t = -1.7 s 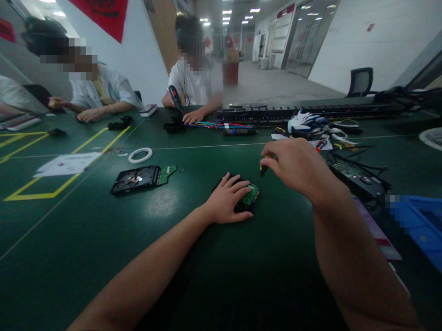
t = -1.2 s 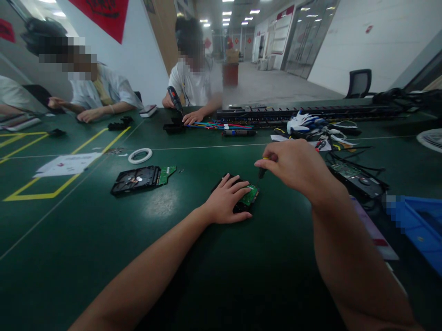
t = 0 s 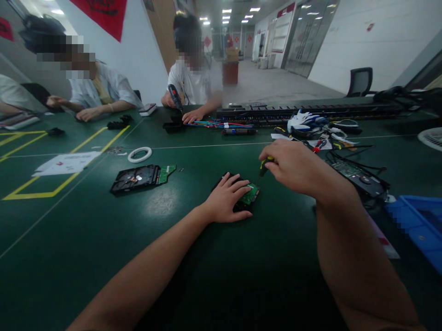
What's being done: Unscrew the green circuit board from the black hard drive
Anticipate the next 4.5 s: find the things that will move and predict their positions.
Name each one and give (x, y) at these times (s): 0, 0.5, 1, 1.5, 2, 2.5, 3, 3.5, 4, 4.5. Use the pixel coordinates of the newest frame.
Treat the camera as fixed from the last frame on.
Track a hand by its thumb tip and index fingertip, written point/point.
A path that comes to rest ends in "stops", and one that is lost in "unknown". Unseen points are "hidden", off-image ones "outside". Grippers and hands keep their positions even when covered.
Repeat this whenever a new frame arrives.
right hand: (269, 162)/(261, 162) (268, 162)/(261, 162) (259, 163)/(273, 166) (271, 164)/(267, 161) (268, 162)/(260, 161) (260, 161)/(275, 167) (266, 160)/(260, 164) (271, 161)/(259, 162) (261, 161)/(266, 161) (266, 159)/(262, 161)

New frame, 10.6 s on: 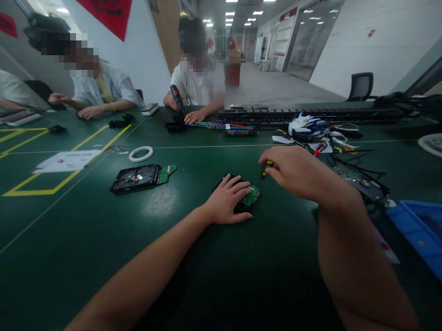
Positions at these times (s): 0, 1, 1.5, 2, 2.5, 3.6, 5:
right hand: (269, 166)/(261, 166) (272, 162)/(262, 163) (265, 163)/(271, 162) (264, 166)/(260, 163) (272, 163)/(261, 163) (265, 165)/(263, 171) (268, 164)/(262, 160)

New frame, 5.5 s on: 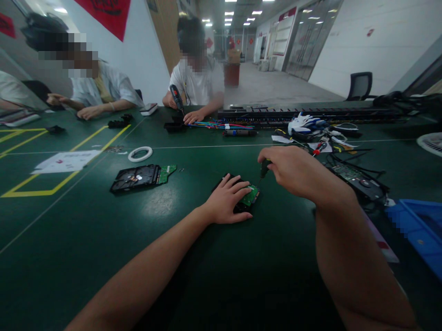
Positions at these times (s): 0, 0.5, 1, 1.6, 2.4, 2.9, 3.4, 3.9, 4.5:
right hand: (271, 163)/(260, 163) (269, 162)/(260, 165) (266, 162)/(258, 166) (264, 164)/(258, 166) (261, 159)/(256, 156) (259, 162)/(267, 160) (262, 165)/(263, 162) (265, 164)/(265, 163) (261, 168)/(264, 165)

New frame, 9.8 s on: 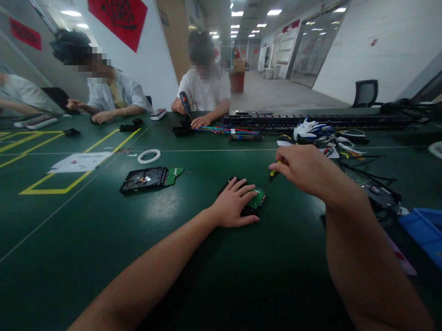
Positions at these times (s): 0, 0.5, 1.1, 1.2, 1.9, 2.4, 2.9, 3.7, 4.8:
right hand: (273, 164)/(280, 167) (280, 163)/(271, 164) (276, 164)/(271, 165) (277, 165)/(268, 165) (270, 164)/(283, 168) (280, 164)/(271, 166) (271, 164)/(282, 167) stops

